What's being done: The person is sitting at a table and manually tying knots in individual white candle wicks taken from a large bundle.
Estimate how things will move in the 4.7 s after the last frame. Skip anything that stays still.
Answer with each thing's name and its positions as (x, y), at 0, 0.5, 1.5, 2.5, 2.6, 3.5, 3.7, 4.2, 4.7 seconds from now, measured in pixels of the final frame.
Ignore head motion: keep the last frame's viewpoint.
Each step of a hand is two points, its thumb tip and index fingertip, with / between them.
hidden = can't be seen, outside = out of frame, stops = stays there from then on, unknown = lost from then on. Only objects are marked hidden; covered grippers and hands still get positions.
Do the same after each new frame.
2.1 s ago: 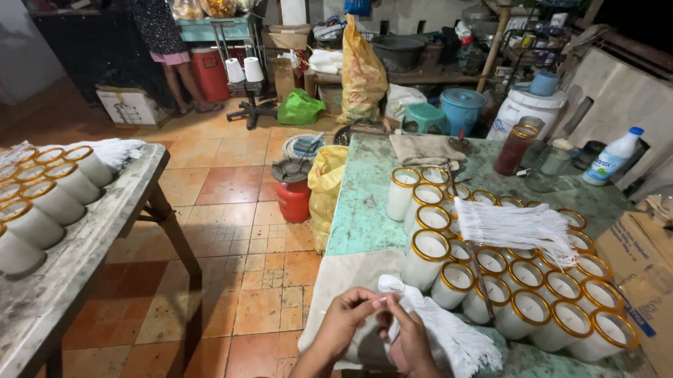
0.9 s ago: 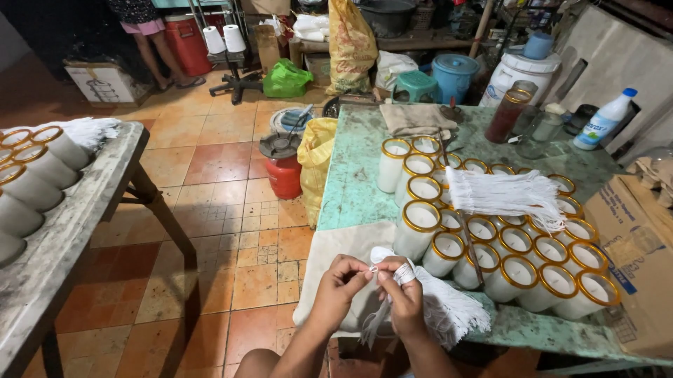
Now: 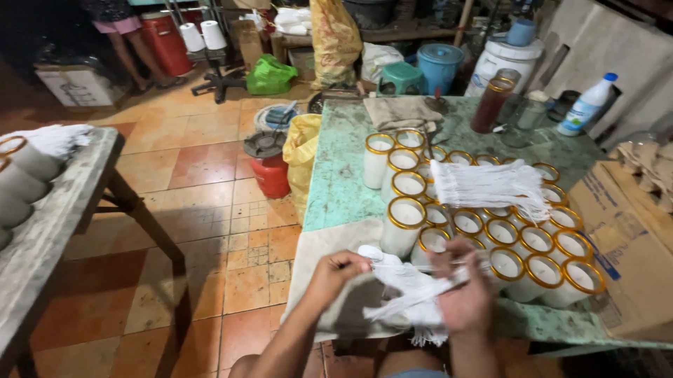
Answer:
small bunch of knotted white wicks: (421, 295) (396, 283) (376, 288) (402, 305) (401, 306) (403, 307) (406, 308) (403, 303) (382, 287)
single white wick: hidden hidden (360, 275) (355, 277) (362, 293) (358, 276) (364, 277) (330, 272) (359, 279)
left hand: (369, 266)/(369, 264) (371, 244)/(377, 247) (361, 276)/(362, 277) (312, 277)/(313, 275) (334, 296)/(338, 292) (327, 273)/(324, 272) (324, 269)/(322, 271) (272, 272)/(275, 275) (361, 282)/(365, 272)
right hand: (472, 258)/(446, 236) (382, 275)/(376, 269) (352, 287)/(355, 286) (431, 273)/(427, 268) (433, 273)/(428, 270) (438, 276)/(435, 274) (438, 276)/(434, 273) (405, 274)/(402, 275) (359, 283)/(366, 286)

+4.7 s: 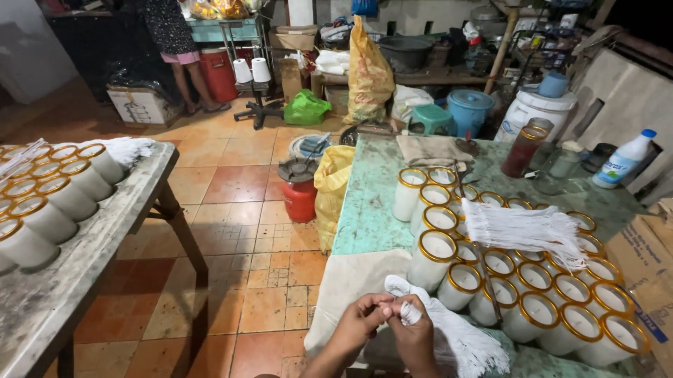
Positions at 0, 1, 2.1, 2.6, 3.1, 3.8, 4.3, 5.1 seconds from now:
small bunch of knotted white wicks: (410, 315) (399, 319) (403, 319) (490, 318) (434, 309) (416, 308) (424, 314) (415, 313)
single white wick: (387, 305) (383, 291) (397, 292) hidden hidden hidden hidden hidden
left hand: (389, 307)/(393, 298) (380, 292)/(379, 290) (390, 294)/(390, 287) (381, 288)/(383, 285) (395, 291)/(396, 287) (292, 271)/(291, 271) (351, 288)/(355, 285) (396, 295)/(399, 293)
right hand: (387, 309)/(394, 312) (389, 300)/(387, 299) (414, 291)/(405, 282) (532, 279)/(533, 254) (411, 298)/(417, 291) (392, 307)/(416, 274) (405, 302)/(403, 296) (391, 309)/(398, 307)

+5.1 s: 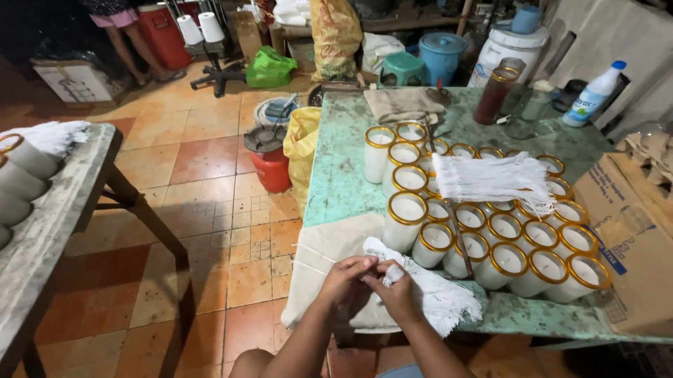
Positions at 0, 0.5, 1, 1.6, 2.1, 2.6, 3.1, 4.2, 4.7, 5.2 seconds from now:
small bunch of knotted white wicks: (391, 277) (392, 275) (395, 270) (395, 273) (397, 280) (429, 303) (418, 290) (416, 310) (415, 311) (411, 284)
single white wick: (316, 258) (316, 258) (316, 258) (316, 258) (353, 262) (150, 305) (390, 269) (361, 287) (362, 288) (348, 275)
left hand: (371, 262)/(374, 259) (361, 261)/(365, 262) (375, 269)/(373, 262) (375, 272)/(374, 268) (334, 260)/(334, 257) (163, 247)/(168, 235) (388, 243)/(392, 230) (321, 273)/(318, 275) (331, 290)/(324, 288) (297, 277)/(303, 268)
right hand: (367, 277)/(374, 273) (373, 267)/(371, 265) (379, 262)/(376, 266) (382, 262)/(380, 271) (392, 260)/(388, 263) (448, 267)/(446, 275) (396, 289)/(396, 295) (440, 270)/(437, 273) (435, 273)/(436, 276) (398, 265)/(402, 260)

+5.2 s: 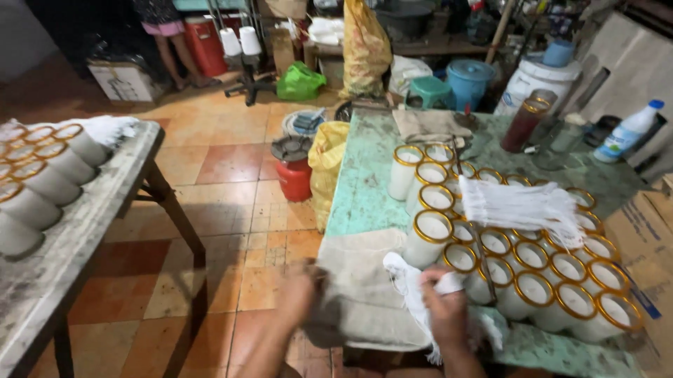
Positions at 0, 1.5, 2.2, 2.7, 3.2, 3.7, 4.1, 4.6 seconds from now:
small bunch of knotted white wicks: (433, 305) (409, 306) (402, 315) (480, 309) (416, 309) (394, 317) (412, 331) (410, 333)
single white wick: (368, 289) (386, 283) (394, 291) hidden hidden hidden hidden hidden
single white wick: (363, 244) (363, 244) (363, 244) (388, 245) (382, 274) (388, 278) (366, 285) (378, 303)
left hand: (318, 284)/(324, 277) (387, 285)/(385, 283) (392, 286)/(393, 283) (382, 247)/(386, 244) (376, 265)/(378, 268) (376, 281)/(374, 284) (334, 284)/(332, 285) (352, 301)/(351, 300)
right hand: (420, 284)/(426, 279) (393, 284)/(392, 281) (401, 295)/(383, 284) (494, 282)/(507, 246) (404, 281)/(401, 266) (401, 279)/(398, 286) (447, 289)/(445, 287) (454, 296)/(454, 295)

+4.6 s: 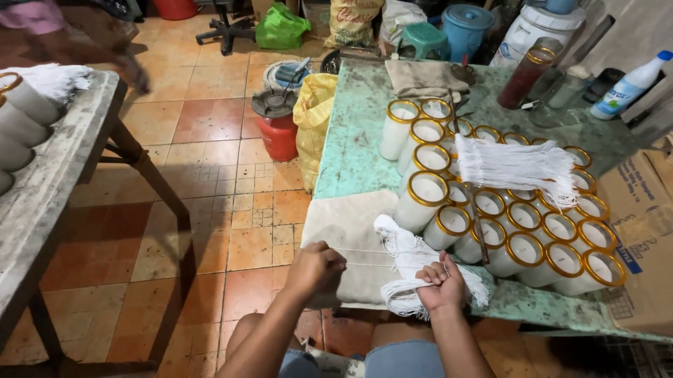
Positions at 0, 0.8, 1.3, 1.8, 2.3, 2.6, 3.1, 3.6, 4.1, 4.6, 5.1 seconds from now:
small bunch of knotted white wicks: (400, 291) (400, 293) (416, 287) (394, 249) (368, 282) (373, 271) (378, 274) (383, 265) (450, 268) (411, 259) (400, 246)
single white wick: (368, 264) (371, 253) (354, 241) (364, 244) (377, 264) (363, 236) (371, 239) (373, 242) hidden hidden hidden
left hand: (342, 263)/(342, 261) (329, 248)/(327, 248) (305, 237)/(305, 237) (366, 245)/(367, 241) (375, 259)/(377, 260) (360, 234)/(359, 232) (369, 241)/(367, 242) (371, 244)/(371, 241) (390, 271)/(384, 275) (383, 237)/(384, 239) (171, 199)/(171, 206)
right hand: (444, 255)/(444, 253) (444, 257)/(446, 258) (437, 249)/(440, 248) (367, 244)/(364, 244) (363, 257)/(349, 241) (368, 242)/(366, 241) (376, 241)/(377, 238) (401, 230)/(386, 233) (499, 228)/(498, 195) (411, 239)/(404, 230) (387, 248)/(391, 229)

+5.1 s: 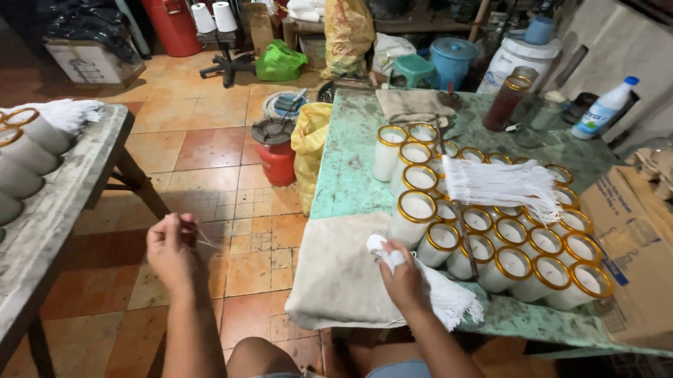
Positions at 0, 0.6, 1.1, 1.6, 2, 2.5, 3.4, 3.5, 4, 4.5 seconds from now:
small bunch of knotted white wicks: (393, 260) (385, 278) (402, 299) (407, 303) (409, 305) (412, 302) (413, 300) (408, 291) (394, 277) (371, 293)
single white wick: (202, 235) (359, 283) (361, 260) (368, 273) (370, 299) (356, 286) (341, 259) (336, 268) (363, 273) (347, 261)
left hand: (176, 216)/(176, 223) (350, 282)/(355, 284) (336, 263)/(338, 263) (351, 291)/(355, 284) (356, 299)/(349, 300) (316, 292)/(316, 291) (295, 257)/(293, 257) (282, 254)/(286, 258) (366, 273)/(364, 274) (365, 260)/(365, 260)
right hand: (381, 263)/(384, 244) (367, 285)/(364, 260) (410, 262)/(399, 263) (428, 260)/(423, 263) (435, 263)/(431, 265) (446, 266)/(443, 267) (424, 265)/(419, 268) (400, 268)/(401, 267) (369, 272)/(367, 274) (366, 265)/(358, 263)

